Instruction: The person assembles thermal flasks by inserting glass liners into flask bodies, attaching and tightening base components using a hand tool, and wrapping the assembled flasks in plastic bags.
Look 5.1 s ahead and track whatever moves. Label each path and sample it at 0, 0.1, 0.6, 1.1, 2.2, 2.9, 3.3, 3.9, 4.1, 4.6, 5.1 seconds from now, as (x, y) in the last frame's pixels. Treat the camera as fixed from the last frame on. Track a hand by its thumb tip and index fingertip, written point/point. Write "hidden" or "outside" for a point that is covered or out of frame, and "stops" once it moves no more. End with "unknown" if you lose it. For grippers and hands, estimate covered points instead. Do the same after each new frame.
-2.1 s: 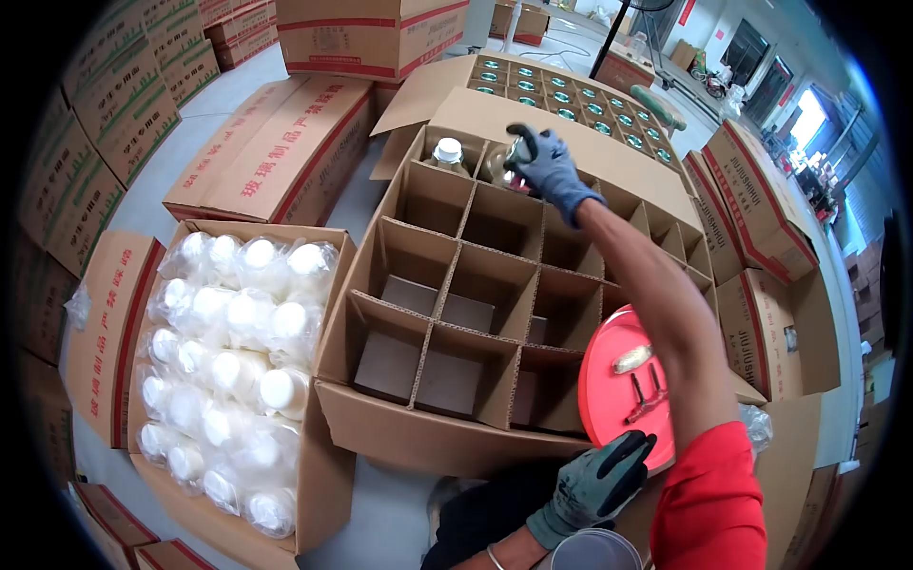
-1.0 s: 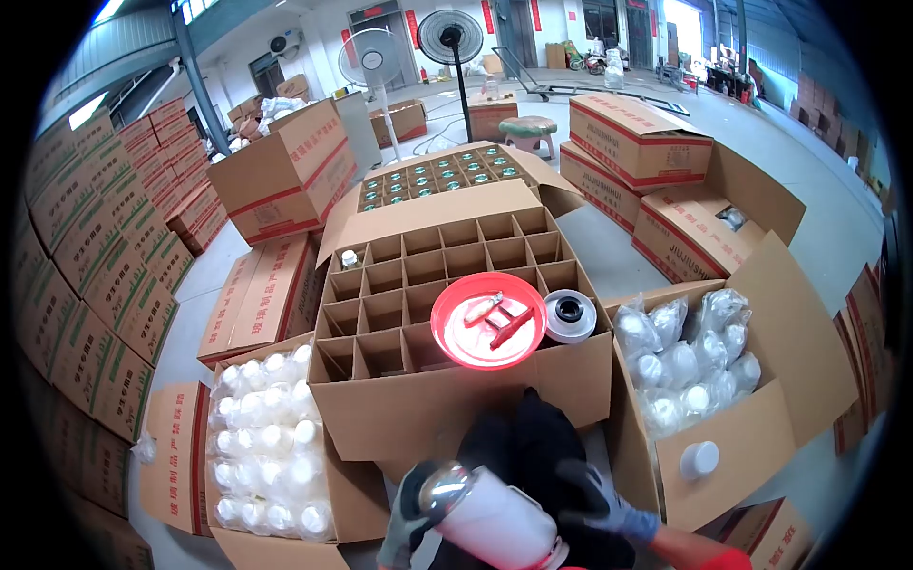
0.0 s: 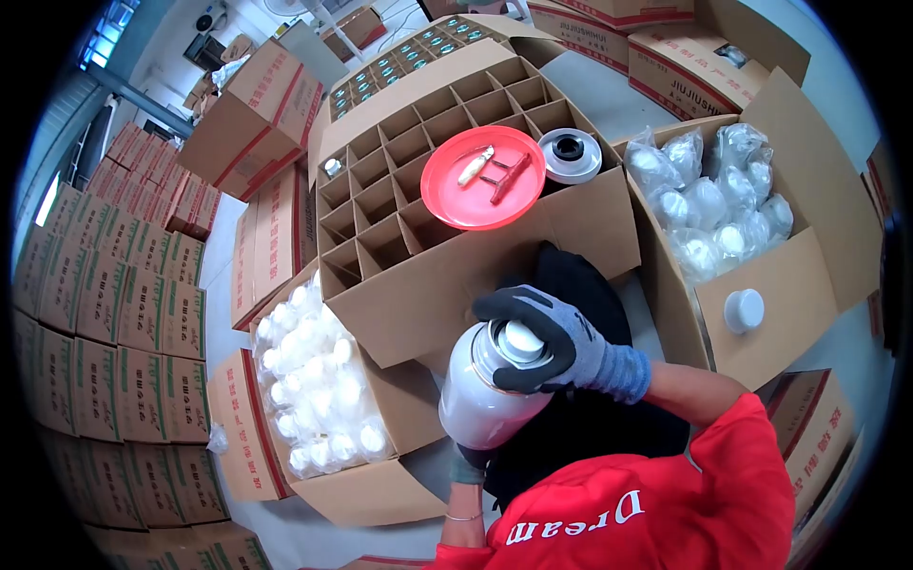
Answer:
white flask body with handle: (492, 385) (490, 387) (545, 370) (549, 373) (553, 391) (594, 422) (584, 438) (597, 371) (607, 354) (612, 343) (513, 292)
round white base with black center: (569, 154) (569, 154) (569, 154) (574, 171) (545, 363) (649, 394) hidden hidden hidden hidden hidden
white cup cap: (743, 309) (743, 309) (743, 309) (743, 309) (743, 309) (743, 309) (743, 309) (743, 309) (743, 309) (743, 309) (685, 309)
left hand: (484, 414)/(479, 391) (482, 412)/(478, 390) (543, 349)/(525, 341) (530, 259)/(518, 238) (545, 393)/(545, 350) (548, 406)/(551, 394) (556, 408)/(567, 398) (543, 365)/(558, 346) (592, 391)/(614, 366) (566, 348)/(582, 327) (510, 337)/(494, 307)
right hand: (503, 381)/(489, 307) (509, 384)/(497, 311) (599, 293)/(585, 261) (584, 187)/(562, 148) (522, 341)/(509, 330) (632, 374)/(623, 342) (608, 416)/(576, 365) (633, 325)/(620, 303) (628, 352)/(623, 309) (667, 290)/(636, 277) (682, 334)/(692, 285)

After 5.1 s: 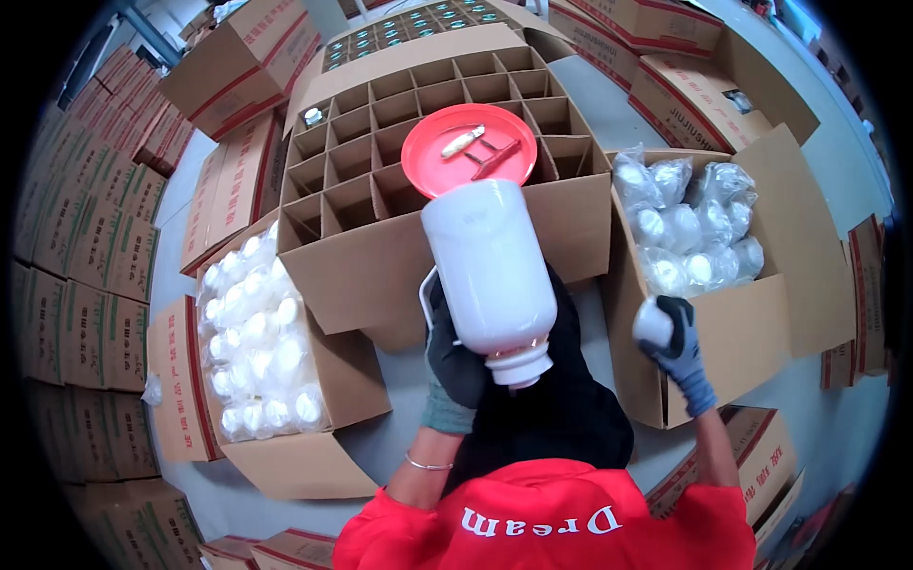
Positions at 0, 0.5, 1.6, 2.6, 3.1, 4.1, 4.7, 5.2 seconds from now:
white flask body with handle: (489, 274) (441, 263) (434, 348) (429, 362) (434, 367) (399, 346) (512, 409) (530, 405)
round white base with black center: hidden hidden (451, 320) (460, 346) (464, 354) (445, 379) hidden hidden
white cup cap: (653, 323) (540, 337) hidden hidden hidden (349, 274) (499, 326) (498, 329)
red two-pronged hand tool: (495, 160) (495, 160) (486, 166) (522, 362) (515, 365) (481, 163) (491, 163) (491, 163)
left hand: (475, 321)/(463, 287) (491, 347)/(481, 315) (365, 327)/(372, 307) (409, 317)/(421, 317) (409, 320)/(421, 318) (331, 298)/(322, 274) (549, 376)/(531, 349) (554, 355)/(545, 328)
right hand: (644, 347)/(663, 302) (538, 356)/(540, 309) (493, 163)/(484, 151) (506, 342)/(480, 349) (505, 346)/(476, 346) (494, 156)/(498, 141) (699, 197)/(704, 193) (704, 177)/(713, 180)

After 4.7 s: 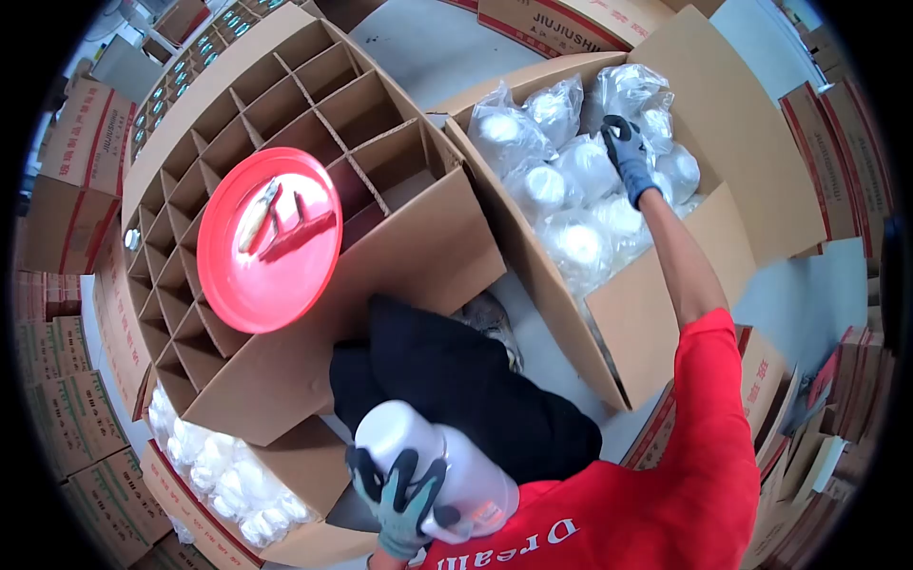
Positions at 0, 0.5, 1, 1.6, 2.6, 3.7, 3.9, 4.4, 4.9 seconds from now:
white flask body with handle: (454, 484) (468, 479) (493, 487) (493, 487) (493, 487) (504, 477) (509, 462) (471, 470) (494, 436)
white cup cap: (394, 435) (393, 443) (467, 436) (467, 436) (467, 436) (493, 425) (507, 406) hidden hidden
clear plastic bag: (632, 91) (632, 87) (526, 48) (429, 262) (341, 318) (467, 456) (494, 461) (463, 490) (487, 453)
left hand: (460, 502)/(432, 471) (457, 485)/(437, 452) (367, 527)/(400, 492) (361, 274)/(361, 260) (385, 382)/(382, 327) (480, 539)/(472, 518) (504, 546)/(511, 548) (494, 532)/(455, 530) (484, 488)/(461, 478)
right hand: (602, 126)/(606, 119) (599, 89)/(611, 88) outside (182, 170)/(204, 20) (412, 323)/(384, 279) (561, 468)/(548, 460) (575, 491)/(559, 484) (514, 554)/(499, 550) (525, 512)/(519, 491)

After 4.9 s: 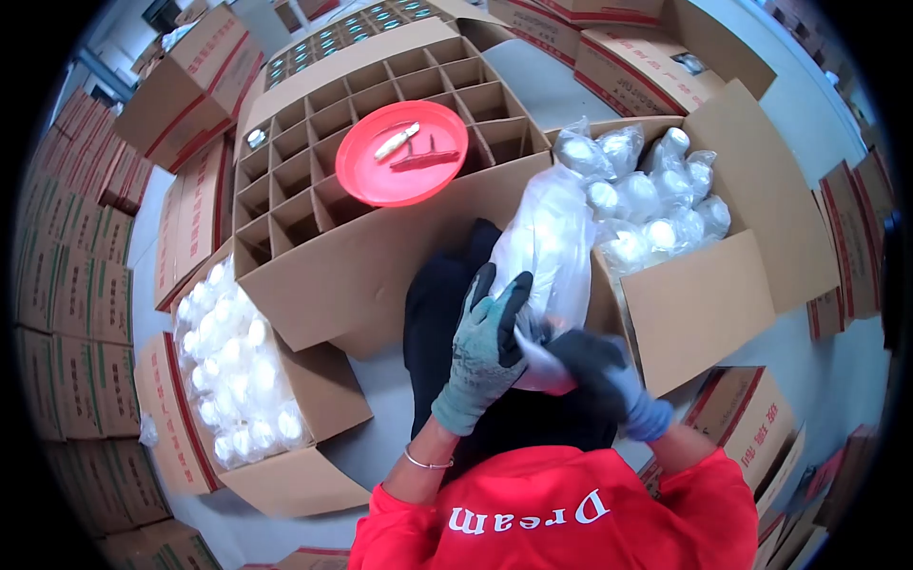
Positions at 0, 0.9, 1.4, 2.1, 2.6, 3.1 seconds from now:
white flask body with handle: (545, 292) (664, 122) (649, 158) (645, 155) hidden hidden
white cup cap: hidden (664, 98) (656, 151) (650, 149) hidden hidden
clear plastic bag: (548, 256) (664, 116) (650, 156) (644, 153) hidden hidden
white flask with cap and handle: (669, 152) (669, 152) (669, 152) (679, 149) (629, 101) (520, 350)
left hand: (529, 333)/(523, 279) (618, 265)/(629, 243) (627, 278)/(641, 259) (583, 261)/(591, 238) (634, 185)/(602, 95) (494, 380)/(516, 334)
right hand: (557, 369)/(556, 345) (655, 138)/(670, 132) (637, 170)/(643, 173) (669, 147)/(666, 148) (682, 116)/(652, 96) (558, 317)/(553, 274)

